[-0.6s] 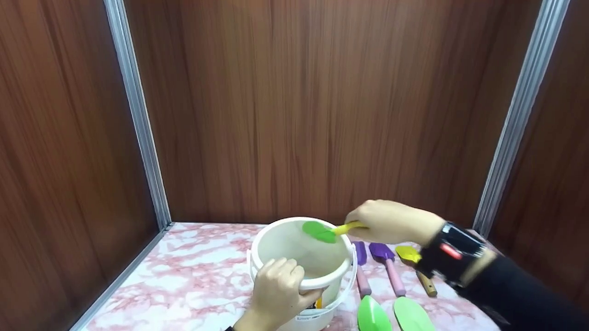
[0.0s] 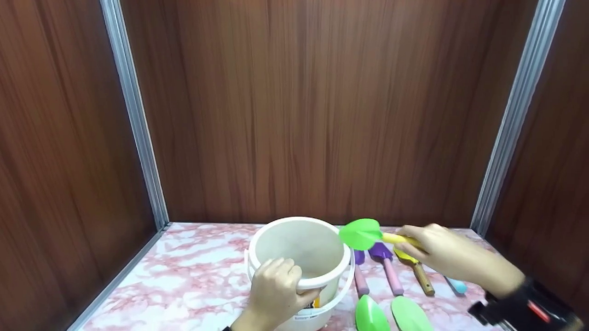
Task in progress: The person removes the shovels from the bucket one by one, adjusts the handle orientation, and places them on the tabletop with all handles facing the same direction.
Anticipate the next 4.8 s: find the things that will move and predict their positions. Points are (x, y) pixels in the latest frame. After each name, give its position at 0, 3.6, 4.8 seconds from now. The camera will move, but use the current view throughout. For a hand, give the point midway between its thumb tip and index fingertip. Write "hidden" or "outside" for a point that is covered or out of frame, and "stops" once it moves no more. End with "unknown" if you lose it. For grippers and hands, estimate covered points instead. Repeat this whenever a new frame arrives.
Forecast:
green shovel with yellow handle: (366, 234) (447, 317) (447, 317)
right hand: (397, 241) (454, 294) unknown

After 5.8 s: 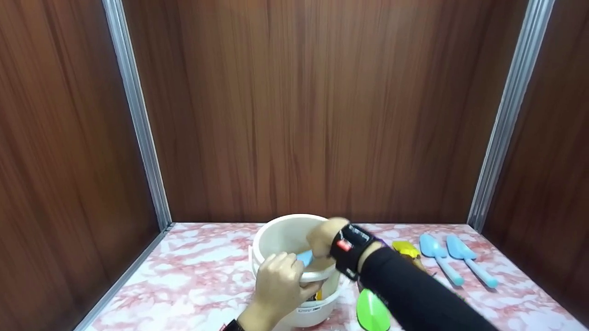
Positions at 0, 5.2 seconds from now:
light blue shovel: (306, 258) (473, 298)
right hand: (332, 248) (285, 253)

